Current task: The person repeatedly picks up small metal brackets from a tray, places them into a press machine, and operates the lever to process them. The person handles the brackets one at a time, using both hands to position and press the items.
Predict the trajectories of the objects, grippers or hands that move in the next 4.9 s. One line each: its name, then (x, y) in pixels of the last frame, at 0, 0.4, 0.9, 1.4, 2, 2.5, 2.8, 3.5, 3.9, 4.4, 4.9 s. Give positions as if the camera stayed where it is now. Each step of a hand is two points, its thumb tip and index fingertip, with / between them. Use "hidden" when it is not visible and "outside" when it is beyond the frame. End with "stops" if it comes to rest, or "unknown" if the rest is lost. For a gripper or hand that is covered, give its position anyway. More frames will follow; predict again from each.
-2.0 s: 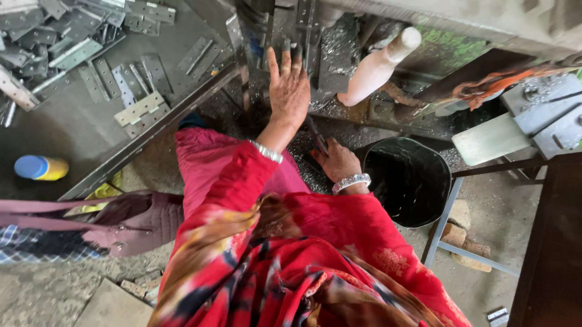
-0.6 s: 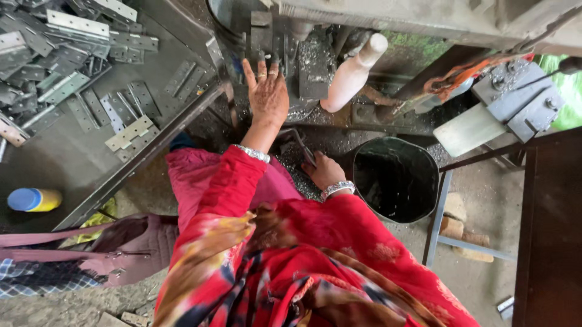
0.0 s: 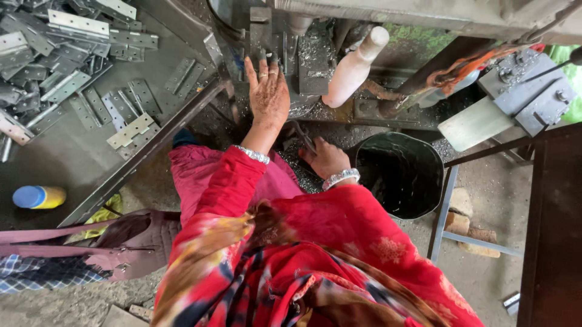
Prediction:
grey steel hinge: (270, 58) (265, 54) (268, 54) (268, 51) (276, 33) (276, 97) (291, 62) (275, 78) (268, 66) (266, 68) (270, 58)
left hand: (280, 78)/(275, 65) (278, 73)/(275, 63) (284, 72)/(278, 62) (283, 74)/(278, 62) (288, 57)/(283, 45) (283, 107)/(283, 95) (298, 73)/(297, 63) (291, 93)/(280, 75) (287, 82)/(282, 74) (286, 84)/(283, 71) (284, 77)/(280, 66)
right hand: (301, 156)/(316, 154) (301, 159)/(317, 153) (301, 159)/(317, 155) (303, 157)/(317, 153) (307, 158)/(320, 156) (311, 143)/(325, 140) (309, 146)/(324, 141) (303, 147)/(320, 138) (302, 148)/(318, 135) (305, 160)/(319, 153) (304, 159)/(320, 156)

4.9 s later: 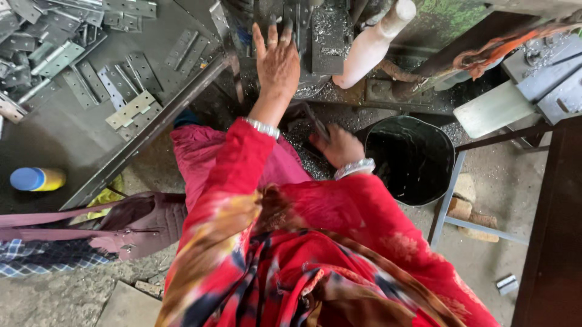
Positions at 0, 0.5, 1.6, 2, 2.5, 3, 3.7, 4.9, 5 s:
bent metal press lever: (317, 124) (316, 120) (318, 122) (303, 112) (306, 112) (316, 112) (316, 114) (315, 130) (317, 127)
grey steel hinge: (283, 25) (277, 19) (260, 31) (260, 31) (260, 31) (260, 31) hidden hidden hidden
grey steel hinge: (185, 52) (185, 52) (179, 61) (177, 55) (194, 56) (281, 67) (276, 38) (273, 37) (273, 30)
left hand: (294, 48)/(289, 35) (291, 43)/(288, 28) (203, 70)/(193, 58) (186, 60)/(185, 57) (193, 63)/(187, 51) (298, 94)/(295, 85) (293, 59)/(286, 45) (294, 54)/(290, 36) (294, 59)/(292, 44)
right hand: (312, 139)/(328, 137) (311, 143)/(327, 137) (331, 104)/(340, 91) (314, 98)/(324, 92) (314, 104)/(325, 102) (316, 108)/(324, 107) (315, 123)/(328, 111) (314, 146)/(330, 142) (313, 143)/(329, 138)

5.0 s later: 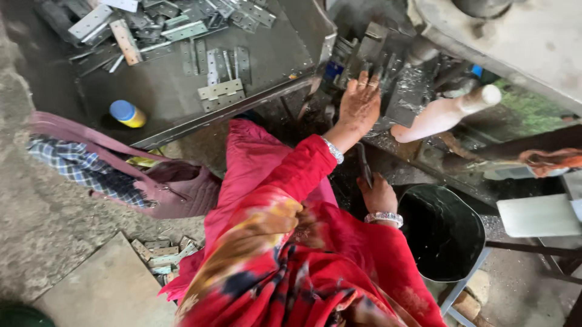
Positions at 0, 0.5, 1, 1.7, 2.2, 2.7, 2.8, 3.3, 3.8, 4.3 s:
bent metal press lever: (365, 167) (360, 168) (363, 168) (373, 164) (377, 151) (366, 171) (366, 168) (362, 166) (367, 162) (364, 160)
grey steel hinge: (373, 73) (371, 67) (381, 55) (384, 76) (376, 85) (377, 75) (375, 76) (372, 71) stops
left hand: (373, 101)/(375, 89) (372, 96)/(375, 81) (380, 79)/(379, 70) (387, 94)/(388, 85) (378, 108)/(380, 94) (379, 101)/(377, 85) (379, 102)/(380, 83) (375, 95)/(377, 79) (377, 96)/(377, 83) (374, 92)/(372, 81)
right hand: (358, 180)/(372, 181) (353, 182)/(367, 185) (353, 183)/(365, 186) (370, 166)/(383, 162) (368, 165)/(387, 158) (360, 179)/(372, 182) (358, 177)/(370, 181) (356, 176)/(369, 179) (359, 173)/(374, 176) (356, 176)/(372, 179)

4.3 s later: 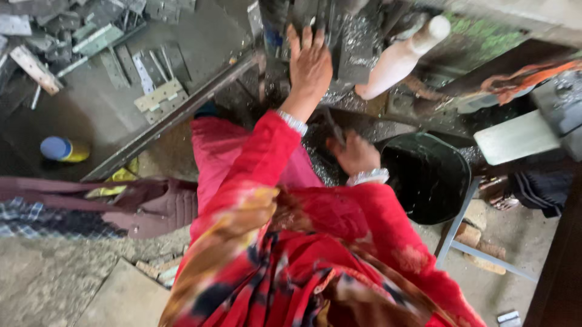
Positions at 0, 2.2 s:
bent metal press lever: (335, 129) (344, 86)
right hand: (329, 148)/(346, 146) (326, 108)/(341, 100)

